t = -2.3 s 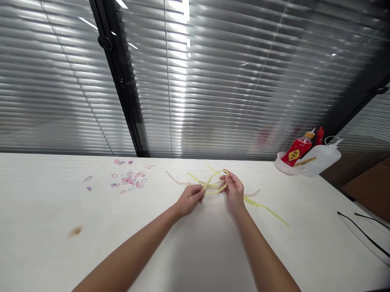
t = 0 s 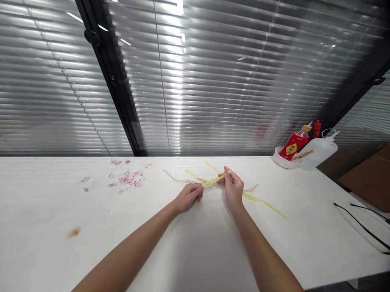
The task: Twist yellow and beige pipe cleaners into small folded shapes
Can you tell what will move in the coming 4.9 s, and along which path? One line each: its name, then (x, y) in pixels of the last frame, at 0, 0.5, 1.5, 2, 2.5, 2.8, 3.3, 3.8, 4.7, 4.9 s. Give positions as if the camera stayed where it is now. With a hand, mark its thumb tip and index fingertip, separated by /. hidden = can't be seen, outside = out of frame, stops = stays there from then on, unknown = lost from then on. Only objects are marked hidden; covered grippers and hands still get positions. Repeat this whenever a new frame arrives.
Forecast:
yellow pipe cleaner: (213, 181) (210, 178) (211, 178) (204, 181) (202, 181) (203, 181) (203, 182) stops
left hand: (203, 187)/(199, 198) (200, 184)/(195, 193) (204, 190)/(201, 192) (202, 183)/(205, 181) (198, 179)/(199, 186) (199, 180)/(202, 181) (200, 180)/(202, 184) (203, 184)/(206, 185) stops
right hand: (225, 170)/(224, 167) (212, 178)/(213, 168) (213, 177)/(215, 170) (207, 181)/(208, 180) (207, 179)/(206, 180) (206, 181)/(206, 182) (204, 182)/(203, 183) (205, 183)/(205, 185) (206, 181)/(205, 190) (206, 182)/(205, 191)

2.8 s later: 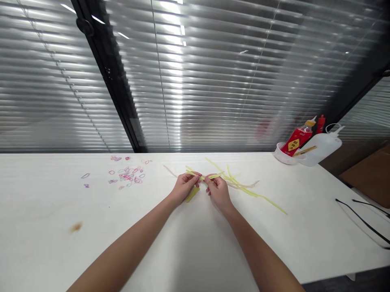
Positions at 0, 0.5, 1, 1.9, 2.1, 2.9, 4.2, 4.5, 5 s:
left hand: (199, 176)/(202, 178) (200, 176)/(202, 180) (203, 181)/(206, 181) (203, 183)/(207, 181) (204, 184)/(207, 182) (202, 181)/(205, 182) (199, 177)/(202, 177) (201, 180)/(204, 180) (202, 182)/(203, 188)
right hand: (206, 177)/(206, 179) (204, 179)/(203, 180) (205, 179)/(205, 182) (206, 178)/(205, 187) (206, 178)/(205, 187) (204, 178)/(204, 186) (212, 175)/(209, 173) (210, 176)/(211, 171) (205, 180)/(202, 177)

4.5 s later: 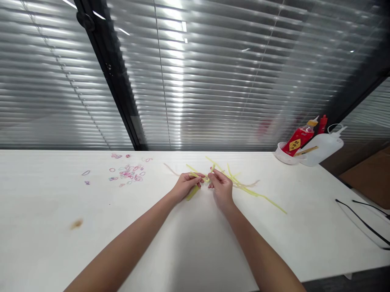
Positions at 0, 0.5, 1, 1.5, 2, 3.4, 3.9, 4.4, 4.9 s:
yellow pipe cleaner: (205, 177) (199, 176) stops
left hand: (202, 179)/(204, 179) (202, 180)/(203, 187) (201, 178)/(204, 178) (199, 178)/(202, 176) (198, 175)/(198, 177) (196, 173)/(196, 175) (195, 172)/(194, 175) (196, 173)/(192, 177) (196, 174)/(191, 178)
right hand: (210, 175)/(211, 170) (205, 179)/(203, 175) (204, 180)/(200, 175) (203, 180)/(200, 178) (201, 182)/(198, 175) (203, 181)/(199, 184) stops

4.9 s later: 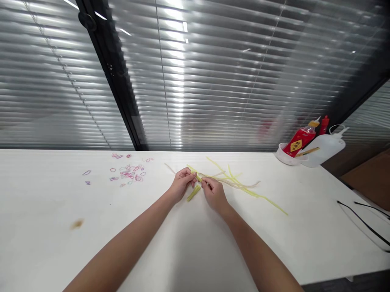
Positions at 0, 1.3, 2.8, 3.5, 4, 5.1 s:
yellow pipe cleaner: (197, 176) (199, 174) (194, 175) (189, 175) (189, 183) (196, 184)
folded yellow pipe cleaner: (194, 193) (194, 193) (194, 193) (196, 197) (201, 196) (201, 175)
left hand: (197, 174)/(191, 178) (197, 174)/(200, 172) (191, 168)/(193, 171) (188, 167)/(193, 170) (185, 165)/(194, 168) (200, 180)/(196, 167)
right hand: (203, 181)/(199, 182) (206, 179)/(201, 181) (200, 185)/(197, 181) (197, 189)/(198, 193) (196, 191)/(201, 192) (203, 180)/(204, 179)

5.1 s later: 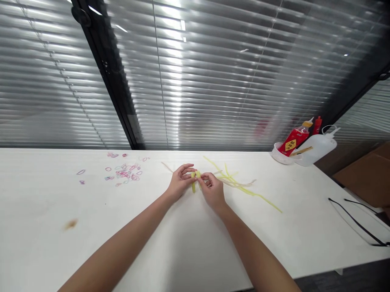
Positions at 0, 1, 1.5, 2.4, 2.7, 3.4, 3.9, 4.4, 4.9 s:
left hand: (197, 179)/(193, 166) (197, 175)/(197, 173) (196, 176)/(196, 175) (194, 178)/(194, 177) (194, 178)/(191, 173) (194, 177)/(190, 170) stops

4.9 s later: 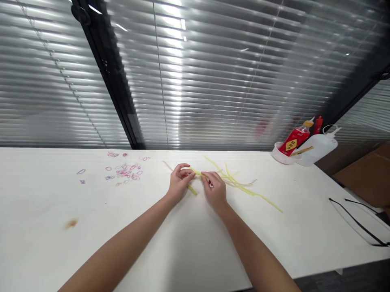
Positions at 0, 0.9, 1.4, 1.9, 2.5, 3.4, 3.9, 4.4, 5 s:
left hand: (195, 174)/(189, 167) (197, 175)/(193, 167) (197, 175)/(200, 177) (196, 174)/(197, 175) (199, 177)/(201, 179) (200, 181)/(198, 188) (197, 177)/(197, 182) (198, 178)/(199, 182) (199, 178)/(201, 178)

